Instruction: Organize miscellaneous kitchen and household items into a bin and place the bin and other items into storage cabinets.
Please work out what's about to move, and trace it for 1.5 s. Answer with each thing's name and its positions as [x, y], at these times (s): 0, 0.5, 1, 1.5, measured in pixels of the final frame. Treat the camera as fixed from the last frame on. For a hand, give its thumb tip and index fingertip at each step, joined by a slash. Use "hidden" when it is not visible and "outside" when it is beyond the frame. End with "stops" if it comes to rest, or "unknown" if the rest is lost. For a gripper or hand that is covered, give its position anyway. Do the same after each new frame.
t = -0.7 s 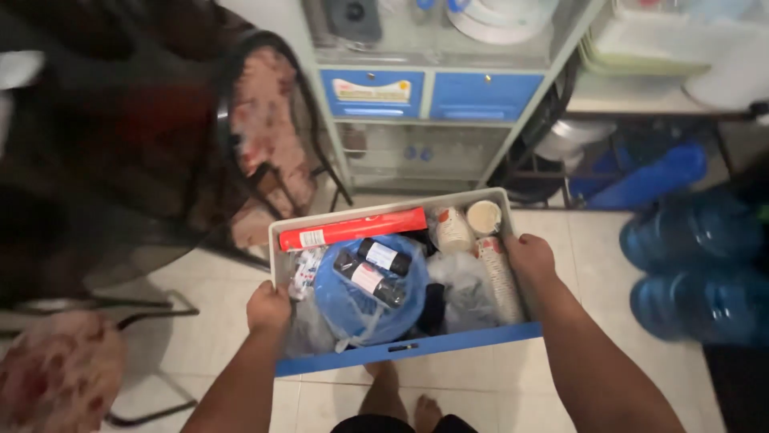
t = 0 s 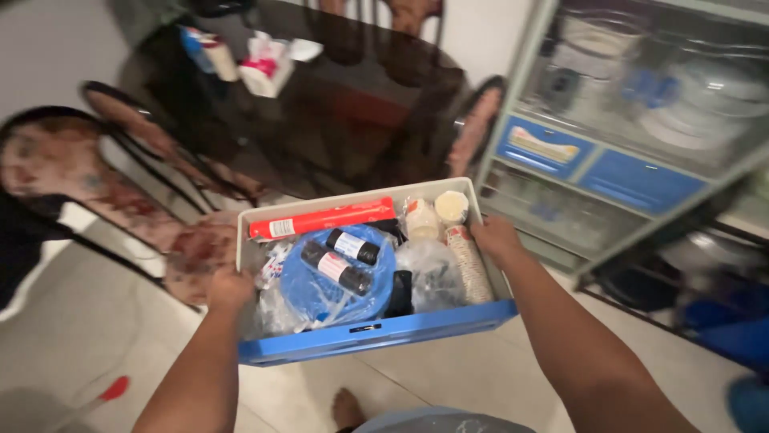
blue-front plastic drawer bin filled with household items: [373, 272] [329, 220] [329, 164] [326, 133]
left hand: [246, 268]/[240, 274] [206, 233]/[200, 237] [220, 179]/[216, 188] [222, 134]/[218, 139]
right hand: [476, 225]/[479, 231] [424, 160]/[437, 168] [413, 101]/[429, 107] [413, 91]/[432, 92]

